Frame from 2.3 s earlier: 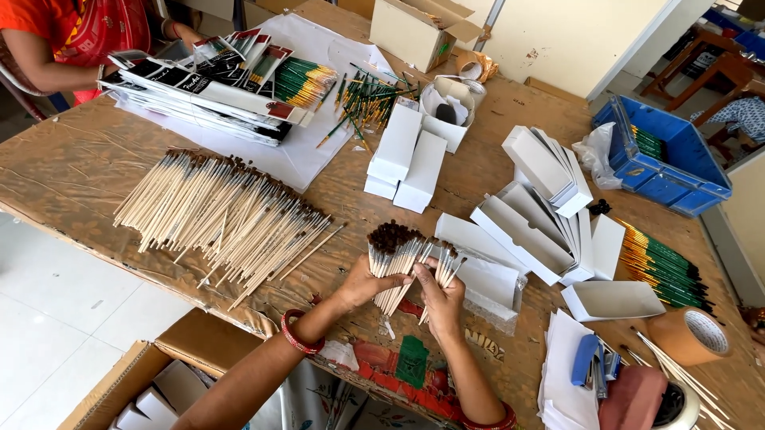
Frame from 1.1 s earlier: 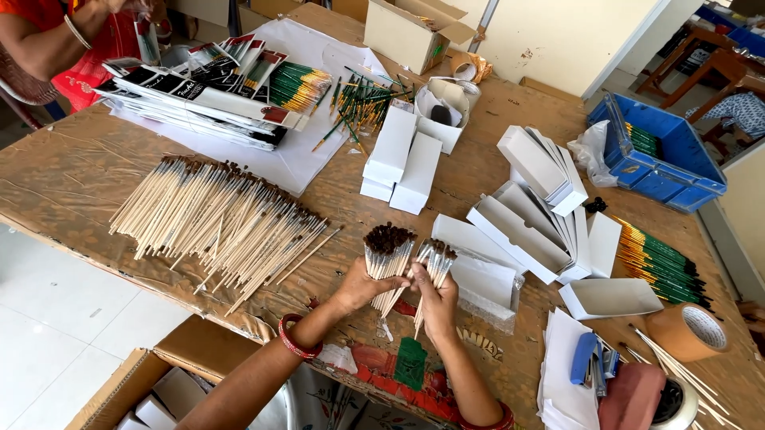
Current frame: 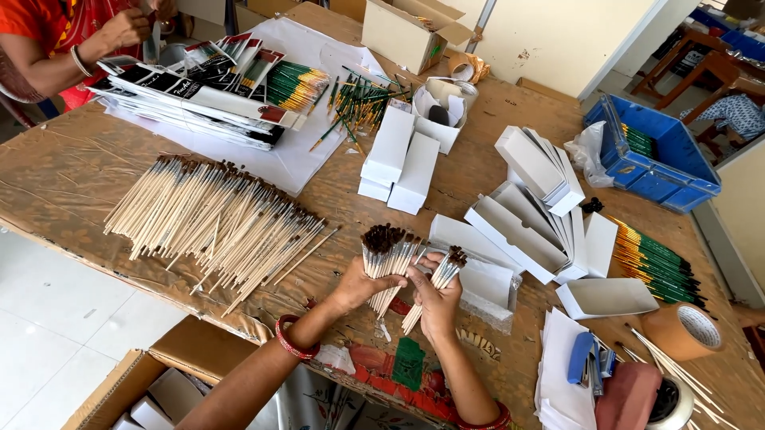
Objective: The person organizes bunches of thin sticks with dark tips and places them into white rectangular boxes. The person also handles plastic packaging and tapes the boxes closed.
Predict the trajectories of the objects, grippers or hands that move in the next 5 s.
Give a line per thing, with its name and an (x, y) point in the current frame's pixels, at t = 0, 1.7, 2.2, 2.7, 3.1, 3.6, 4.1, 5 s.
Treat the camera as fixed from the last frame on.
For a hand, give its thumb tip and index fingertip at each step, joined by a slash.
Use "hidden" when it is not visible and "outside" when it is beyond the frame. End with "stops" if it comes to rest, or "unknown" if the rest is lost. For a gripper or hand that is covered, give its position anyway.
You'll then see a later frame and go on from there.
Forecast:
large bunch of wooden brushes with dark tips: (386, 264) (389, 260) (412, 258) (434, 257) (415, 263) (407, 260) stops
small bunch of wooden brushes: (438, 283) (485, 286) stops
right hand: (414, 270)/(428, 257) (463, 263)/(458, 253) unknown

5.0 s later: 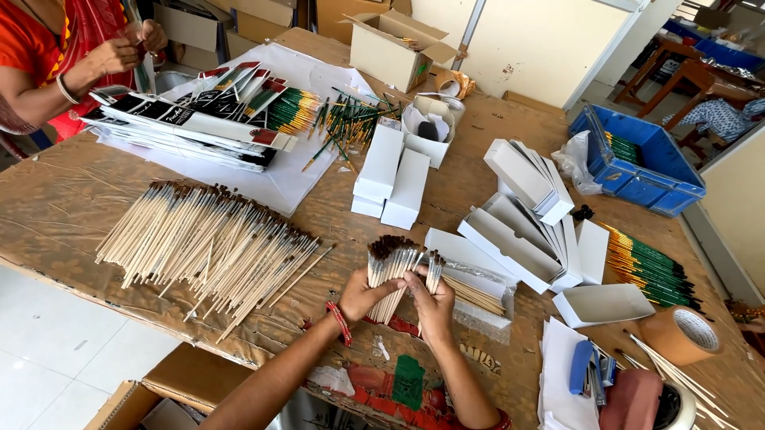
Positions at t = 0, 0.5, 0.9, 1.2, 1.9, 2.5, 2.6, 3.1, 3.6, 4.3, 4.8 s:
large bunch of wooden brushes with dark tips: (391, 275) (386, 276) (388, 276) (387, 277) (387, 277) (389, 276) (391, 276) (391, 276) (391, 276) (371, 254) (211, 256)
small bunch of wooden brushes: (433, 278) (432, 279) (432, 281) (438, 278) (430, 279) (438, 281) (440, 283) (440, 286) (440, 289) (458, 309) (440, 286)
left hand: (401, 287)/(401, 277) (397, 285)/(398, 277) (398, 286)/(400, 280) (401, 287)/(400, 280) (401, 286)/(402, 278) (404, 289)/(402, 281) (405, 289)/(402, 280) (403, 287)/(403, 282) (404, 290)/(402, 281) (380, 272)/(369, 263) (255, 253)/(208, 244)
right hand: (411, 278)/(412, 268) (412, 280)/(413, 269) (418, 277)/(417, 267) (429, 276)/(426, 268) (414, 279)/(413, 269) (424, 277)/(423, 269) (424, 278)/(425, 268) (426, 279)/(428, 271) (425, 280)/(432, 266) (439, 288)/(439, 284) (456, 281)/(455, 265)

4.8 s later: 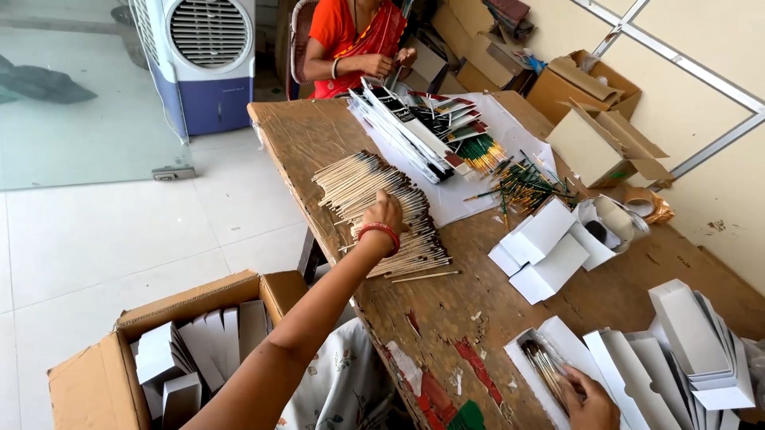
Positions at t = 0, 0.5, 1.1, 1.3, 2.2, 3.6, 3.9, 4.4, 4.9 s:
large bunch of wooden brushes with dark tips: (385, 215) (407, 229) (510, 237) (512, 317) (511, 321) (516, 350) (514, 334) (509, 320) (510, 325)
small bunch of wooden brushes: (547, 369) (590, 407) stops
left hand: (413, 233)/(389, 205) (416, 230)/(409, 227) (487, 261)/(491, 244) (512, 339)/(538, 325) (507, 337)/(518, 331) (484, 372)/(505, 365) (495, 366)/(514, 361) (508, 343)/(520, 339) (507, 345)/(516, 339)
right hand: (559, 380)/(567, 367) (569, 375)/(570, 364) (573, 361)/(576, 350) (546, 348)/(564, 331) (527, 337)/(536, 329) (496, 355)/(513, 326) (503, 342)/(506, 333) (526, 342)/(531, 329) (527, 342)/(531, 330)

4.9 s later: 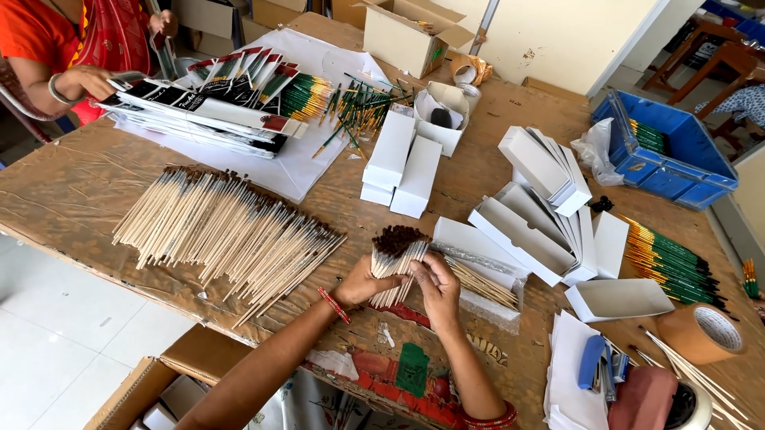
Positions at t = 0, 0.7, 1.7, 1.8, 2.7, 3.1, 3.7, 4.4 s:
small bunch of wooden brushes: hidden hidden (439, 264) (435, 268) (442, 272) (446, 268) (473, 276) (487, 287)
right hand: (415, 268)/(413, 255) (421, 266)/(420, 253) (423, 264)/(421, 254) (431, 260)/(426, 252) (442, 261)/(434, 250) (428, 269)/(415, 270) (445, 259)/(445, 245) (432, 264)/(429, 253)

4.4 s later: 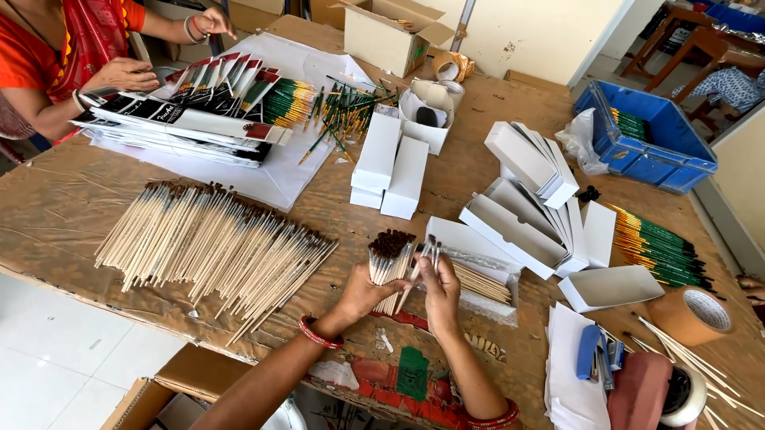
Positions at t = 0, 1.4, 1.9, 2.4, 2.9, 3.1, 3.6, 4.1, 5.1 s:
right hand: (424, 265)/(420, 254) (424, 267)/(422, 256) (415, 270)/(415, 258) (427, 266)/(427, 253) (411, 274)/(411, 264) (420, 268)/(426, 249) (413, 273)/(415, 262) stops

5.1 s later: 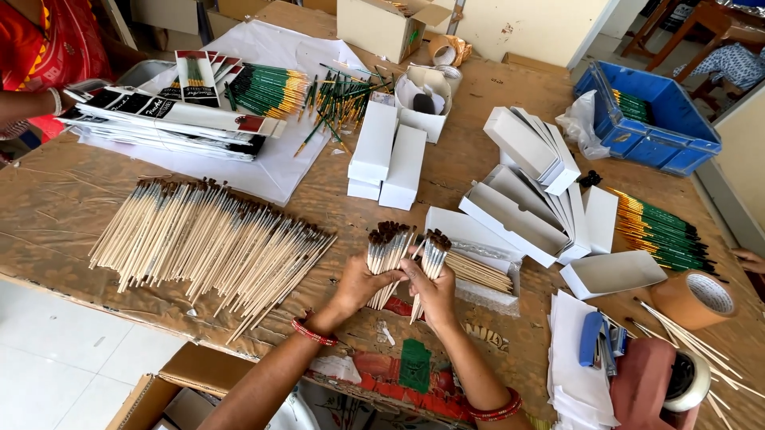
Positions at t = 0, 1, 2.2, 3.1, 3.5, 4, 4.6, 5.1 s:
small bunch of wooden brushes: (432, 264) (434, 267) (449, 257) (480, 270) stops
small bunch of wooden brushes: hidden hidden hidden (436, 265) (431, 264) (436, 266) (473, 251) (680, 270)
right hand: (411, 262)/(412, 251) (417, 261)/(423, 244) (440, 265)/(445, 241) (430, 255)/(420, 248) (424, 257)/(419, 246) (409, 264)/(407, 255) (450, 258)/(447, 250) (653, 261)/(658, 247)

